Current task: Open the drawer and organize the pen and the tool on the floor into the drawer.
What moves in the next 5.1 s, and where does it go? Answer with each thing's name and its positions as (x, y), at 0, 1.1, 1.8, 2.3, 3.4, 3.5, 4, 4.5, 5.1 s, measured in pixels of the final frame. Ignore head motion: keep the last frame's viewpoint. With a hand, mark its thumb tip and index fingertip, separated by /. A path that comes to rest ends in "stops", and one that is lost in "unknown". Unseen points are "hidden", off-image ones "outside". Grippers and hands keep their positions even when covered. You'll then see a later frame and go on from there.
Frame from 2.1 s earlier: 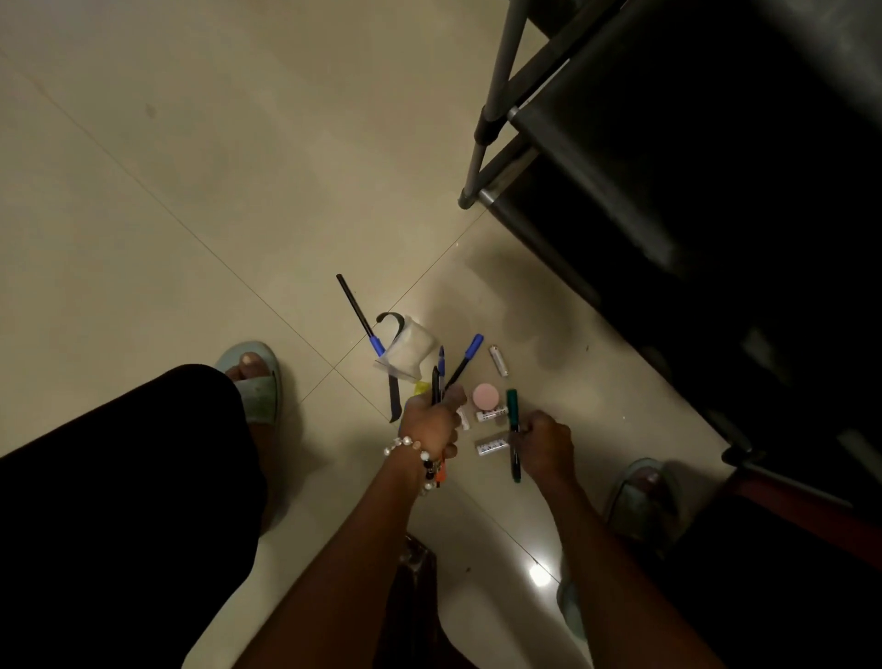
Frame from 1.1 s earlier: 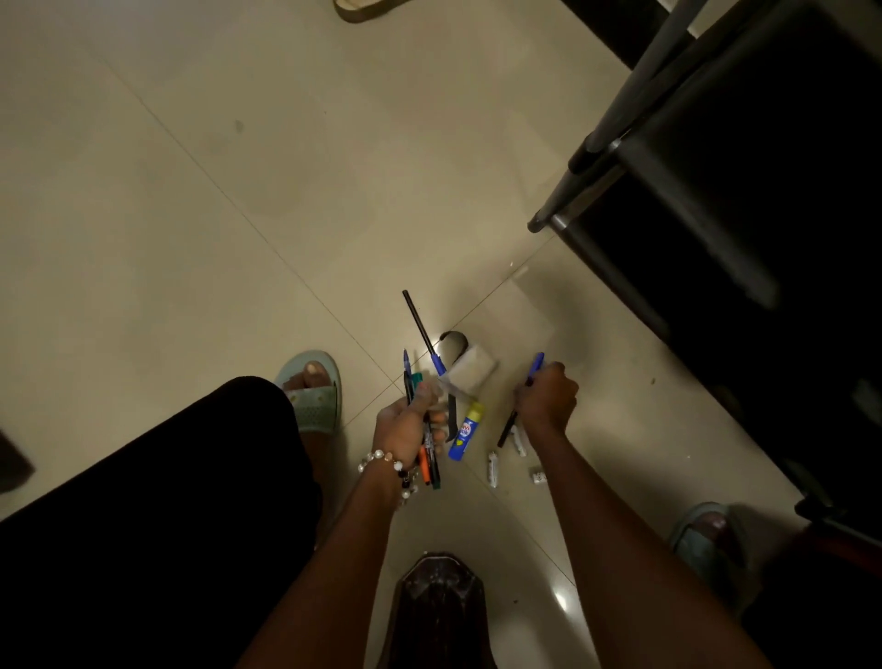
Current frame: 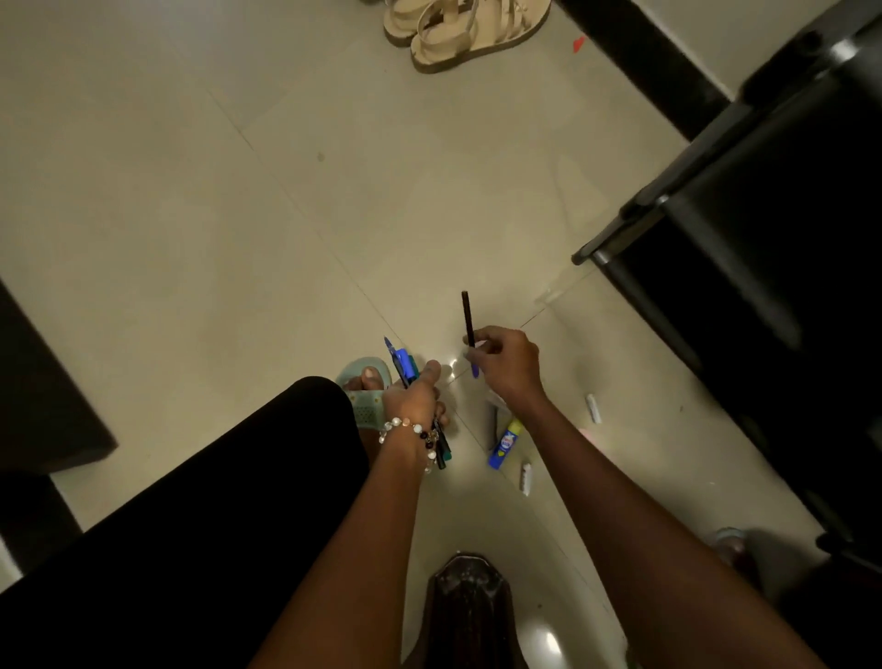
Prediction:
slim blue pen: (395, 361) hidden hidden hidden outside outside outside outside hidden
pen with green cap: (433, 425) hidden outside outside outside outside outside hidden hidden
black pen with blue cap: (419, 395) hidden outside outside outside outside hidden hidden hidden
black pen with blue cap: (470, 334) hidden outside outside stops

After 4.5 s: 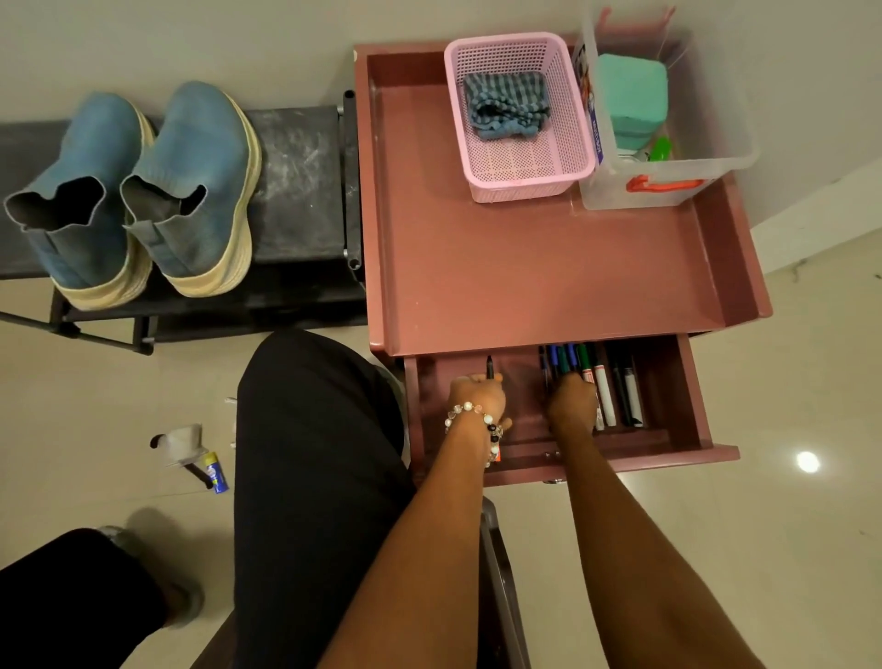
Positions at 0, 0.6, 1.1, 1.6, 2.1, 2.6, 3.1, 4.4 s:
black pen with orange cap: (492, 411) (538, 393) (545, 389) stops
left hand: (492, 387)/(502, 380) (491, 382)/(494, 386) (488, 377)/(495, 377) (108, 345)/(118, 325) (111, 483)/(111, 475) (200, 475)/(205, 469) (194, 456)/(200, 454) (177, 473)/(190, 483)
right hand: (558, 392)/(563, 392) (533, 394)/(539, 391) (556, 384)/(553, 378) (196, 276)/(192, 280) (202, 428)/(196, 436) (266, 444)/(275, 432) (265, 440)/(255, 427) (227, 450)/(237, 445)

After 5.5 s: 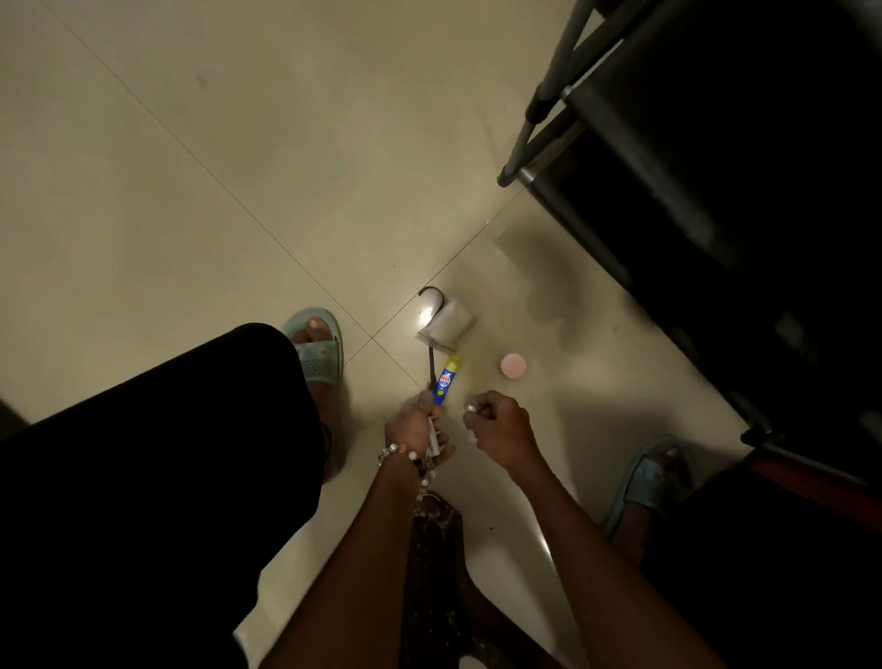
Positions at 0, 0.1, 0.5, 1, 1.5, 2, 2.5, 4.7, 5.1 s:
white battery: (473, 422) (495, 441) outside hidden hidden hidden hidden hidden hidden
left hand: (426, 390)/(437, 414) (441, 391)/(456, 416) outside unknown
right hand: (467, 417)/(466, 414) (493, 422)/(479, 422) outside unknown

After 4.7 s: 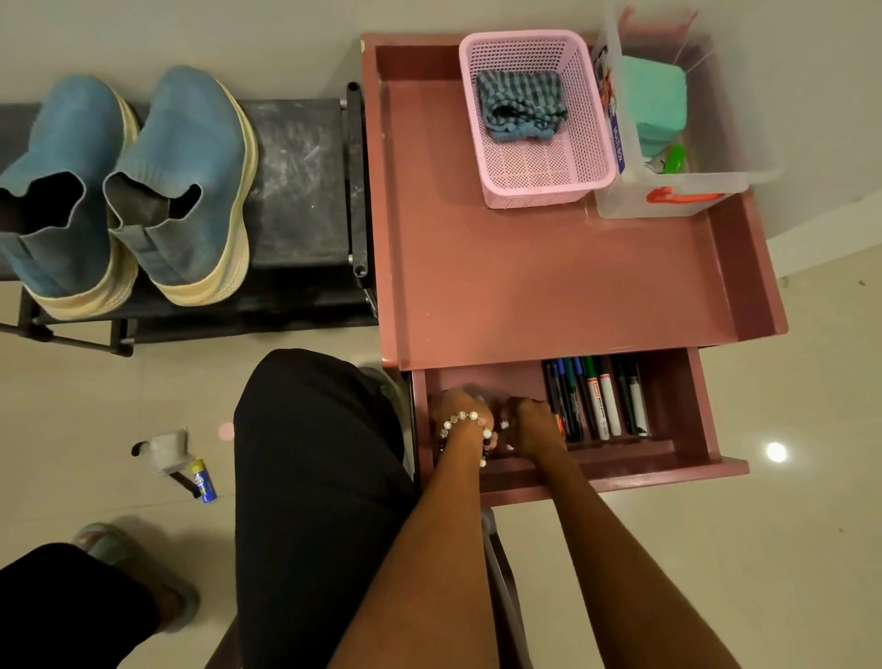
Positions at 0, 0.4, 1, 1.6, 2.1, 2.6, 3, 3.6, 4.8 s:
small round pink container: (227, 432) (227, 432) (227, 432) (227, 432) (227, 432) (224, 434) (172, 471) (172, 508) hidden
blue and yellow glue stick: (203, 480) (203, 480) (203, 480) (203, 480) (203, 480) (203, 480) (191, 483) (172, 487) (113, 539)
clear packet with white contents: (168, 451) (168, 451) (168, 451) (168, 451) (168, 451) (168, 451) (168, 451) (168, 451) (119, 509)
right hand: (505, 431)/(501, 421) (537, 414)/(534, 411) (513, 425)/(515, 408) (468, 336)/(464, 332) (51, 449)/(47, 458) (212, 447)/(209, 432) (158, 490)/(151, 462) (153, 485)/(157, 468) (161, 484)/(171, 471)

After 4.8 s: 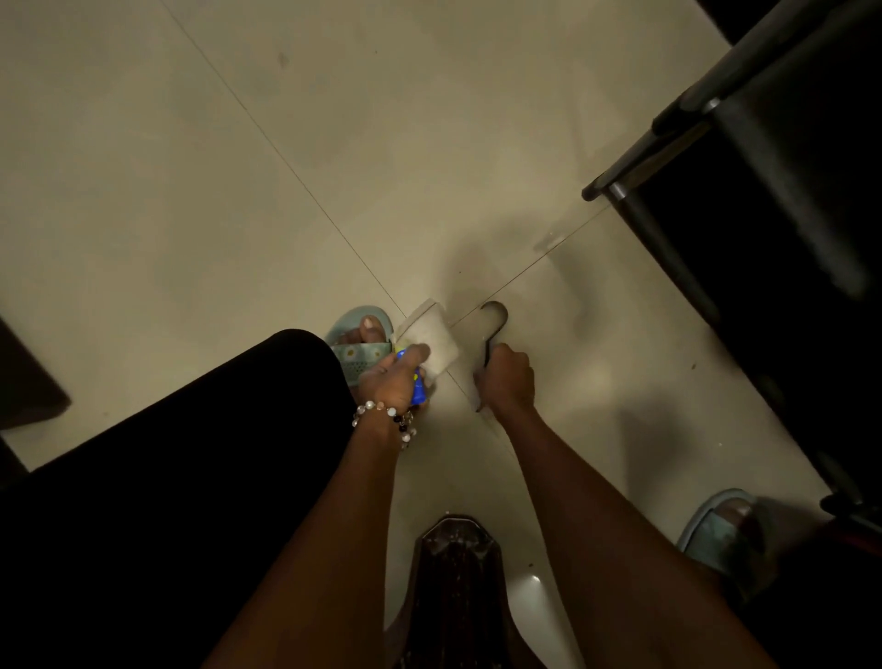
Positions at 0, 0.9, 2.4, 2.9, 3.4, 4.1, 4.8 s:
blue and yellow glue stick: (413, 379) hidden outside outside outside outside outside
clear packet with white contents: (427, 339) hidden outside outside outside outside outside

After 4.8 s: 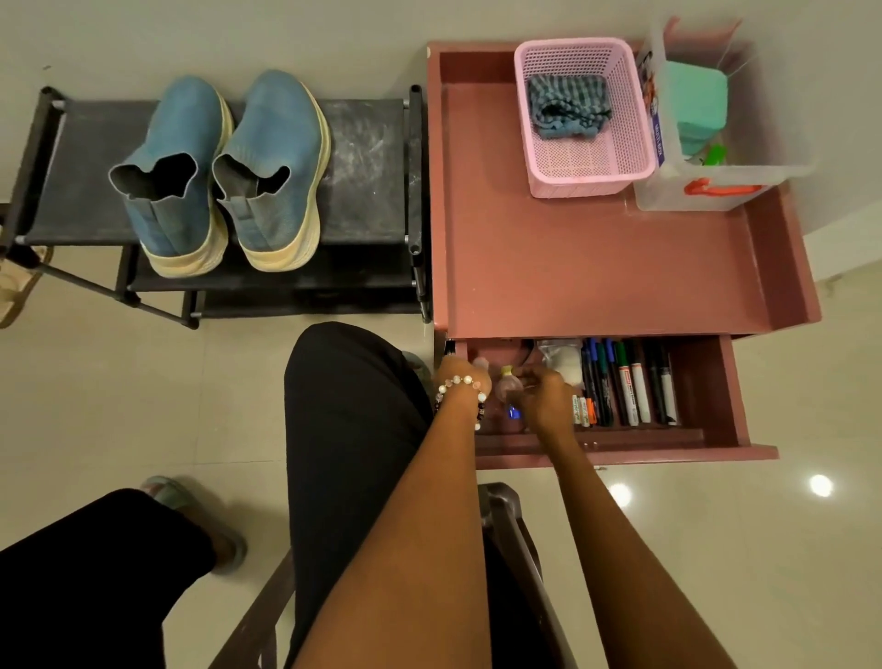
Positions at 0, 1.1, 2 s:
red-brown drawer: (602, 401) (600, 406) (592, 349)
small round pink container: (481, 367) (484, 399) hidden
left hand: (481, 360)/(479, 376) (524, 417)/(581, 354) (497, 322)/(520, 271)
right hand: (508, 393)/(509, 378) (648, 441)/(668, 445) (610, 317)/(611, 322)

